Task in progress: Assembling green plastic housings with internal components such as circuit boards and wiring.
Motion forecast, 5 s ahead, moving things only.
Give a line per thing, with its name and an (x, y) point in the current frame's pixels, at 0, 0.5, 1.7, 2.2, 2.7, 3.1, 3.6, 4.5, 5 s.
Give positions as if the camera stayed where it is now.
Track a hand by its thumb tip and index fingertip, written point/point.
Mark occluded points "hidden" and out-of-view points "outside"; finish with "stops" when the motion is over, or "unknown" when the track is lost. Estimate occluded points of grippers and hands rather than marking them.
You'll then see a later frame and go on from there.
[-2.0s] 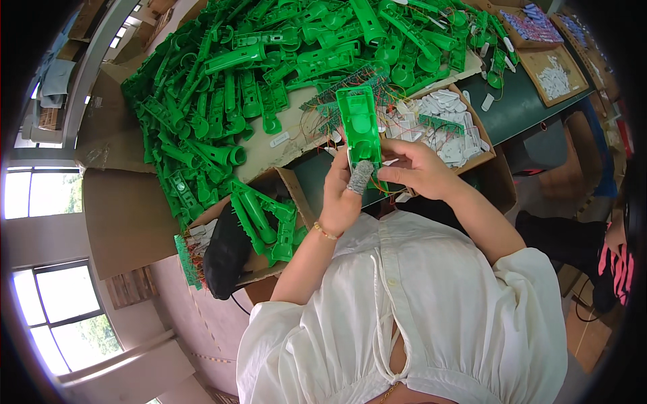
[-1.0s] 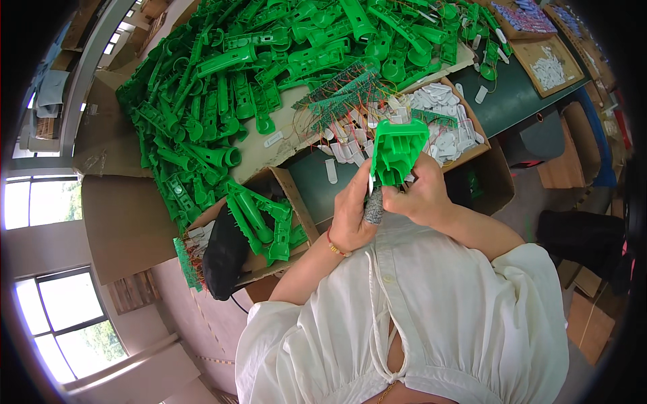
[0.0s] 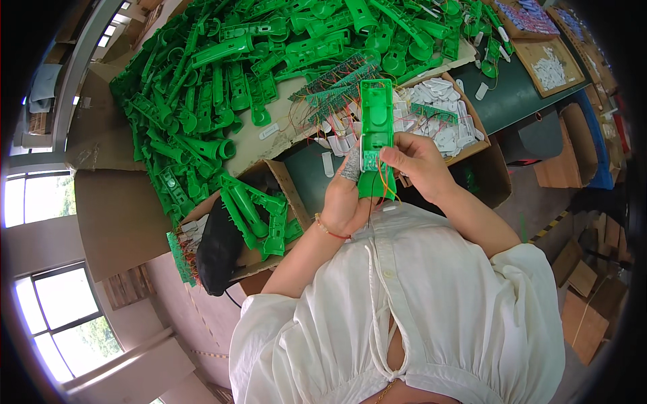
green plastic housing: (377, 139) (432, 142) hidden hidden hidden hidden hidden hidden hidden
green plastic housing: (257, 102) (257, 102) (361, 116) (384, 120) (393, 127) (346, 137) (359, 100) (335, 114) (341, 112)
green wired circuit board strip: (434, 113) (434, 113) (434, 113) (434, 113) (434, 113) (425, 112) (428, 110) (387, 156) (372, 153)
white oval switch cover: (361, 154) (423, 167) hidden hidden hidden hidden hidden hidden hidden
white oval switch cover: hidden hidden (455, 102) (392, 150) (388, 166) (335, 153) (347, 137) hidden hidden
left hand: (360, 153)/(375, 136) (332, 149)/(331, 130) (357, 158)/(362, 137) (392, 179)/(371, 120) (391, 182)/(373, 130) (354, 148)/(359, 139) (374, 139)/(367, 116) (311, 113)/(351, 114) (319, 128)/(352, 107)
right hand: (383, 152)/(378, 153) (440, 162)/(422, 148) (450, 106)/(459, 110) (391, 150)/(398, 152) (388, 158)/(401, 167) (428, 115)/(427, 103) (432, 115)/(429, 107) (395, 166)/(384, 141) (383, 161)/(374, 144)

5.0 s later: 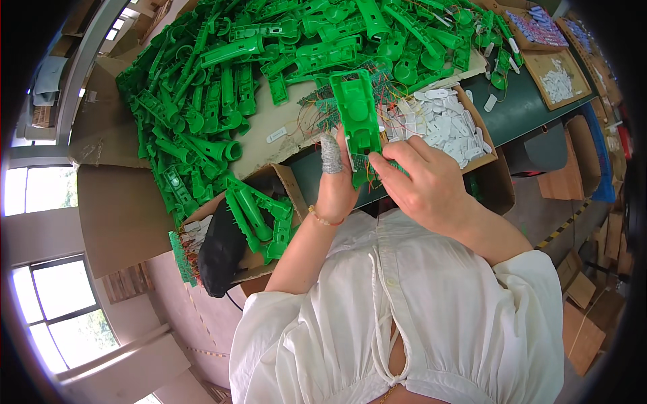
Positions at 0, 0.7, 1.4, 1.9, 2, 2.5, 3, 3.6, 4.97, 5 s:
green plastic housing: (358, 126) (357, 134) (370, 130) (383, 130) (380, 130) (470, 135) (503, 169) hidden hidden hidden
green plastic housing: (215, 149) (215, 149) (215, 149) (215, 149) (215, 149) (215, 149) (213, 148) (289, 117) (397, 142) (396, 142)
green wired circuit board strip: (384, 166) (386, 155) (431, 135) stops
small wired circuit board: (362, 164) (359, 158) (368, 162) (376, 165) (375, 162) hidden hidden hidden hidden hidden
white oval switch cover: hidden (344, 148) (355, 149) (365, 156) (363, 147) (466, 159) hidden hidden hidden hidden
left hand: (330, 136)/(363, 116) (359, 154)/(364, 133) (373, 156)/(376, 135) (356, 154)/(376, 128) (362, 153)/(380, 129) (294, 142)/(280, 127) (221, 138)/(195, 152) (307, 150)/(262, 126) (358, 185)/(365, 136) (358, 186)/(365, 136)
right hand: (392, 173)/(384, 155) (387, 162)/(389, 143) (382, 164)/(371, 146) (392, 160)/(384, 140) (391, 160)/(385, 143) (470, 152)/(456, 123) (513, 174)/(506, 169) (463, 130)/(465, 126) (391, 171)/(388, 164) (391, 171)/(388, 165)

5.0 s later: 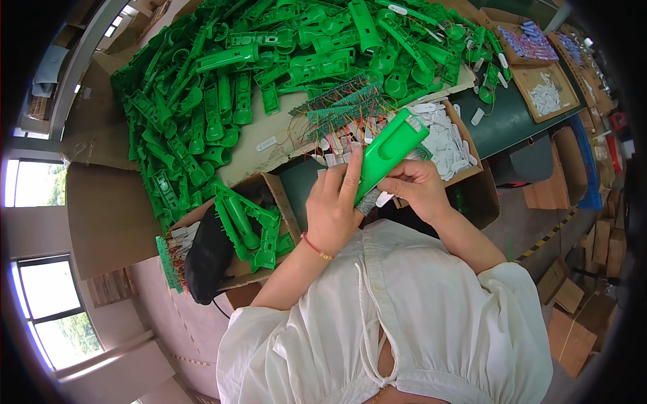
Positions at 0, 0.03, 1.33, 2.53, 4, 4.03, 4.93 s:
green plastic housing: (389, 154) (389, 154) (342, 116) (359, 147) (378, 143) (382, 142) (391, 155)
green wired circuit board strip: (422, 153) (422, 153) (381, 159) (372, 174) hidden hidden hidden
white oval switch cover: hidden hidden (330, 152) (338, 170) (347, 170) (350, 170) (360, 177)
left hand: (348, 195)/(357, 147) (348, 195)/(358, 147) (351, 150)/(351, 140) (341, 167)/(354, 149) (360, 179)/(357, 145) (360, 181)/(358, 145) (365, 185)/(362, 156)
right hand: (381, 182)/(378, 175) (381, 181)/(378, 176) (389, 172)/(388, 153) (373, 184)/(367, 166) (372, 180)/(366, 162) (374, 179)/(368, 159) (376, 175)/(379, 157)

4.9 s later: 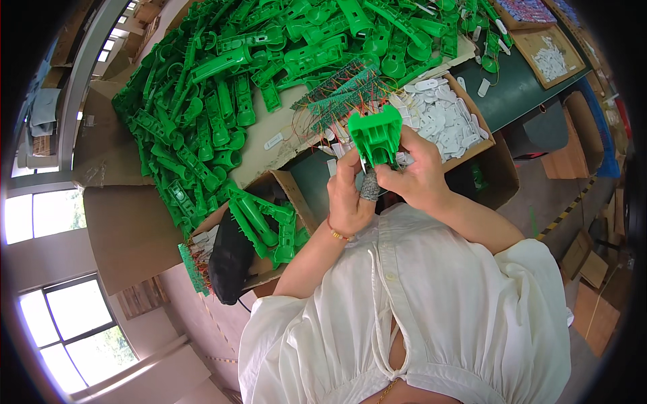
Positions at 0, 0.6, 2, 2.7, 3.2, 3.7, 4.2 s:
green plastic housing: (376, 143) (401, 124) (430, 130) (417, 125) (416, 129) (417, 137) (406, 134)
green plastic housing: (244, 101) (244, 101) (252, 125) stops
small wired circuit board: hidden hidden hidden (398, 139) (397, 146) (399, 159) (394, 170)
white oval switch cover: (363, 166) (403, 141) (443, 146) (392, 127) (390, 135) (390, 148) (384, 158)
left hand: (371, 172)/(362, 144) (251, 131)/(234, 121) (271, 143)/(270, 129) (385, 157)/(382, 130) (388, 160)/(383, 130) (381, 170)/(385, 142) (382, 156)/(397, 136)
right hand: (379, 162)/(380, 143) (417, 130)/(388, 123) (444, 129)/(405, 124) (424, 134)/(414, 118) (421, 144)/(415, 123) (417, 160)/(411, 140) (411, 164)/(410, 117)

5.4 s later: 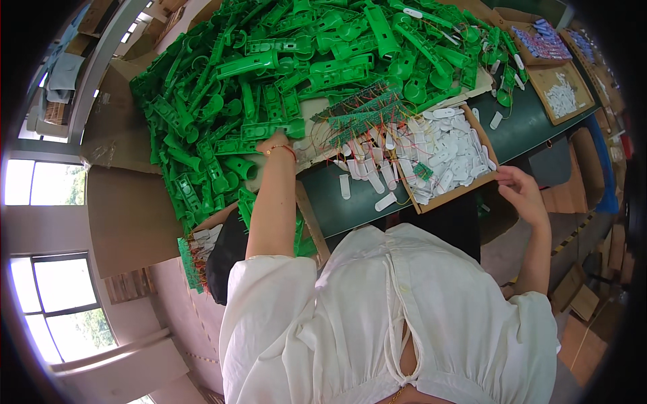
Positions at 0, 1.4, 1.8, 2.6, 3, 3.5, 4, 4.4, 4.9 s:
green plastic housing: (241, 147) (369, 158) (389, 163) (388, 163) (372, 176) (361, 171) (368, 170) (331, 159) (346, 164)
green wired circuit board strip: (423, 172) hidden hidden hidden hidden (419, 170) (399, 187) (401, 186) (374, 194)
white oval switch cover: hidden (412, 190) (406, 167) (393, 191) (360, 187) (345, 179) (353, 202) (341, 191) (335, 166)
left hand: (273, 125)/(268, 130) (359, 172)/(360, 146) (387, 193)/(375, 152) (401, 209)/(372, 148) (371, 189)/(377, 184) (352, 181)/(364, 169) (384, 192)/(374, 165) (380, 181)/(352, 152) (332, 163)/(363, 157)
right hand: (501, 186)/(497, 166) (414, 192)/(417, 183) (406, 177)/(405, 171) (396, 189)/(400, 183) (415, 171)/(412, 175) (423, 175)/(427, 170) (410, 187)/(416, 181) (397, 187)/(397, 171) (379, 211)/(375, 185)

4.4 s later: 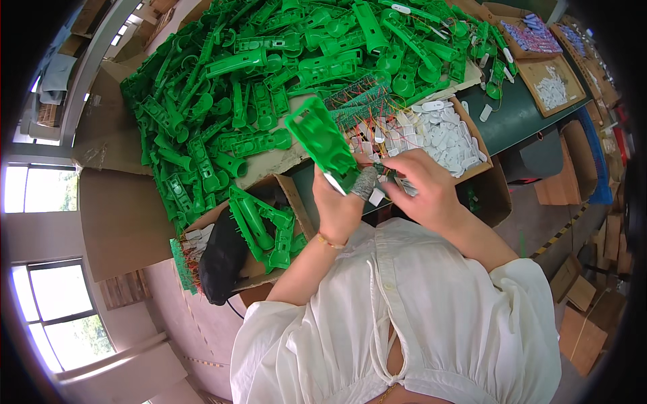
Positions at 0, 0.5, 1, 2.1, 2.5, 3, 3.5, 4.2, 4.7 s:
green plastic housing: (326, 144) (344, 148) (351, 150) (373, 163) (384, 172) (378, 175) (400, 169) (393, 180) (385, 176)
green wired circuit board strip: (394, 178) (367, 186) (359, 184) (369, 199) hidden hidden hidden (379, 206) (377, 205)
white oval switch cover: (335, 183) (328, 158) (340, 172) (353, 185) (360, 194) (357, 198) (377, 195) (374, 191) (368, 193)
left hand: (373, 173)/(345, 144) (325, 155)/(356, 149) (321, 168)/(356, 144) (365, 197)/(372, 163) (373, 211)/(374, 170) (378, 213)/(373, 178) (379, 215)/(380, 171) (367, 189)/(388, 165) (366, 194)/(381, 172)
right hand: (390, 178)/(391, 162) (373, 201)/(368, 175) (370, 196)/(360, 174) (384, 200)/(372, 180) (387, 212)/(379, 197) (384, 209)/(377, 191) (390, 203)/(388, 179) (396, 204)/(386, 190) (391, 203)/(383, 192)

